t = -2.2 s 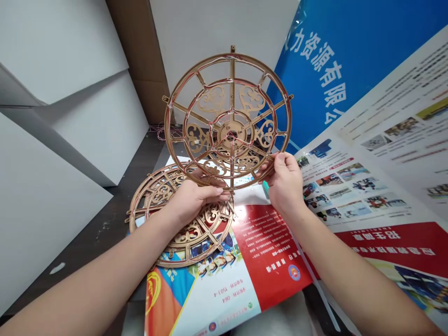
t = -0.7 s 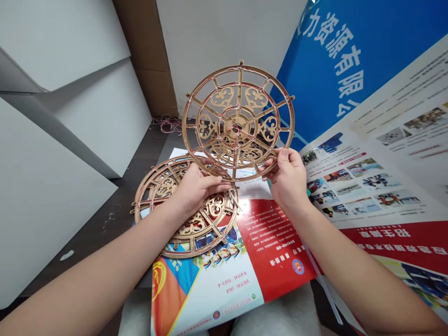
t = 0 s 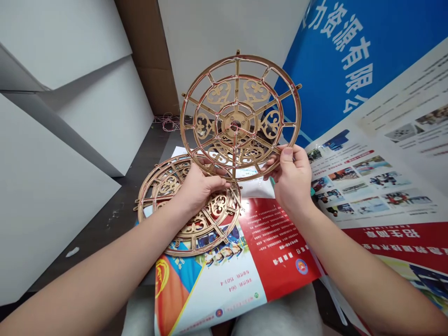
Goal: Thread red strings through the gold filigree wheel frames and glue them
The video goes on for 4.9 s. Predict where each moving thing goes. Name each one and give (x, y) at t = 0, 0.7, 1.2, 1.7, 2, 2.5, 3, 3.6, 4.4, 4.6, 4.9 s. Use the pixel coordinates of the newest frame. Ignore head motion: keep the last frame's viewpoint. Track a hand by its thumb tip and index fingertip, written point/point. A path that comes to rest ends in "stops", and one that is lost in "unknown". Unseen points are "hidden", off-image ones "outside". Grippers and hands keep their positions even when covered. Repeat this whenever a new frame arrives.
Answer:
left hand: (230, 182)/(218, 165) (223, 183)/(211, 162) (221, 178)/(214, 161) (224, 175)/(216, 162) (230, 174)/(218, 163) (229, 175)/(211, 162) (229, 173)/(210, 161) (227, 173)/(211, 162) (227, 168)/(223, 163) stops

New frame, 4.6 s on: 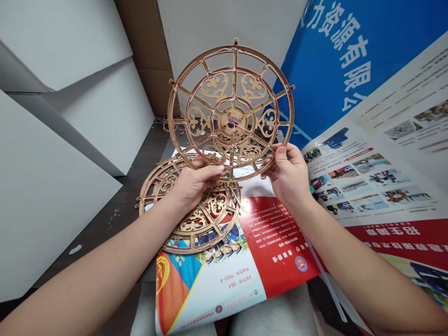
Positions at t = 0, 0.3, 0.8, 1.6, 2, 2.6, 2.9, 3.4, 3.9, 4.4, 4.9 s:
gold filigree wheel frame with red strings: (232, 117) (230, 113) (230, 119) (235, 122) (235, 119) (235, 119) (234, 120) (228, 115) (210, 109) stops
left hand: (226, 167)/(223, 163) (223, 166)/(220, 162) (222, 165)/(220, 159) (224, 170)/(223, 162) (224, 170)/(223, 161) (226, 169)/(224, 160) (226, 170)/(224, 161) (221, 165)/(218, 158) (211, 157)/(206, 149) stops
right hand: (279, 145)/(276, 147) (278, 146)/(275, 150) (276, 147)/(274, 150) (270, 156)/(276, 151) (269, 158)/(276, 151) (267, 156)/(276, 153) (268, 156)/(278, 153) (294, 138)/(288, 140) (281, 143)/(275, 142) (276, 149)/(276, 151) (275, 154)/(276, 157)

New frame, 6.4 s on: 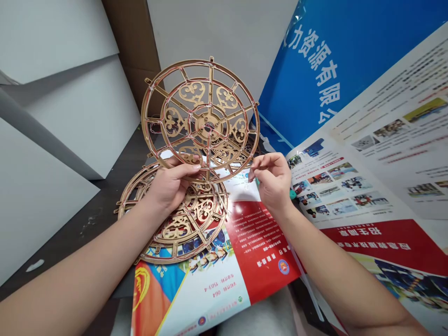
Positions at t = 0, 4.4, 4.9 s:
gold filigree wheel frame with red strings: (205, 123) (210, 179) (215, 172)
right hand: (255, 172)/(263, 168) (259, 154)/(257, 166) (265, 150)/(262, 164)

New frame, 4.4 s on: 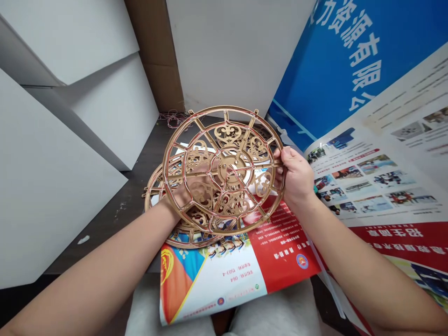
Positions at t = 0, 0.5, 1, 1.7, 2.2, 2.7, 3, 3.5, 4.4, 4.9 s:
gold filigree wheel frame with red strings: (227, 170) (232, 163) (238, 159) (240, 156) (244, 155) stops
right hand: (279, 145)/(276, 158) (285, 140)/(282, 155) (291, 139)/(286, 153) (290, 140)/(285, 153) (293, 138)/(289, 152) stops

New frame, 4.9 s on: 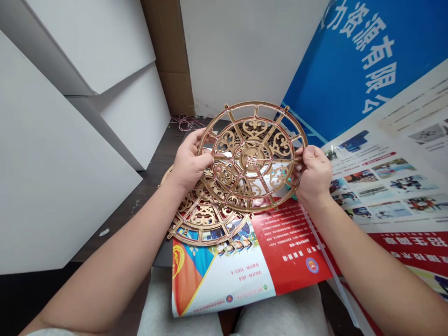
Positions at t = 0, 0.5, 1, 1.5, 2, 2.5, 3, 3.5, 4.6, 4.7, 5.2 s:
gold filigree wheel frame with red strings: (253, 156) (253, 155) (254, 155) (254, 154) (256, 154) (252, 160) (250, 161) (257, 150) (263, 144) stops
left hand: (215, 160)/(213, 133) (212, 161)/(213, 131) (200, 160)/(215, 128) (204, 163)/(215, 126) (209, 161)/(217, 127) (207, 148)/(208, 137) (208, 144)/(210, 137) (222, 150)/(216, 142) (232, 172)/(224, 142) (231, 174)/(226, 144) (228, 181)/(227, 141)
right hand: (305, 142)/(300, 156) (306, 141)/(300, 155) (305, 143)/(302, 154) (306, 143)/(302, 153) (307, 144)/(302, 153) (302, 141)/(297, 155) (300, 142)/(295, 156) (311, 143)/(303, 152) (318, 144)/(310, 150) (319, 143)/(309, 150) (322, 143)/(310, 149)

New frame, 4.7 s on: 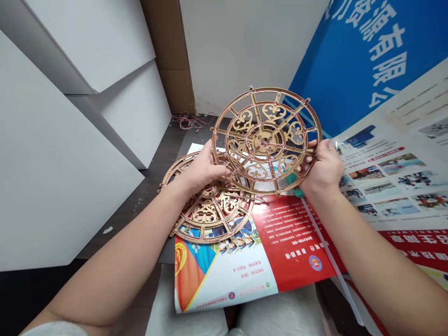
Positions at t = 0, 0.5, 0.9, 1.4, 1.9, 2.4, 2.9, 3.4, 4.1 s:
gold filigree wheel frame with red strings: (265, 141) (267, 140) (267, 137) (268, 139) (267, 140) (263, 134) (250, 115) (254, 114) (254, 110)
left hand: (233, 172)/(227, 141) (230, 178)/(228, 138) (232, 179)/(229, 140) (234, 178)/(230, 143) (232, 177)/(228, 143) (228, 170)/(221, 141) (222, 160)/(209, 138) (227, 163)/(212, 140) (230, 166)/(230, 146)
right hand: (324, 139)/(313, 146) (327, 138)/(314, 145) (327, 138)/(315, 146) (327, 138)/(315, 146) (326, 138)/(314, 146) (332, 126)/(309, 141) (277, 165)/(285, 141) (272, 168)/(289, 142) (276, 168)/(288, 139)

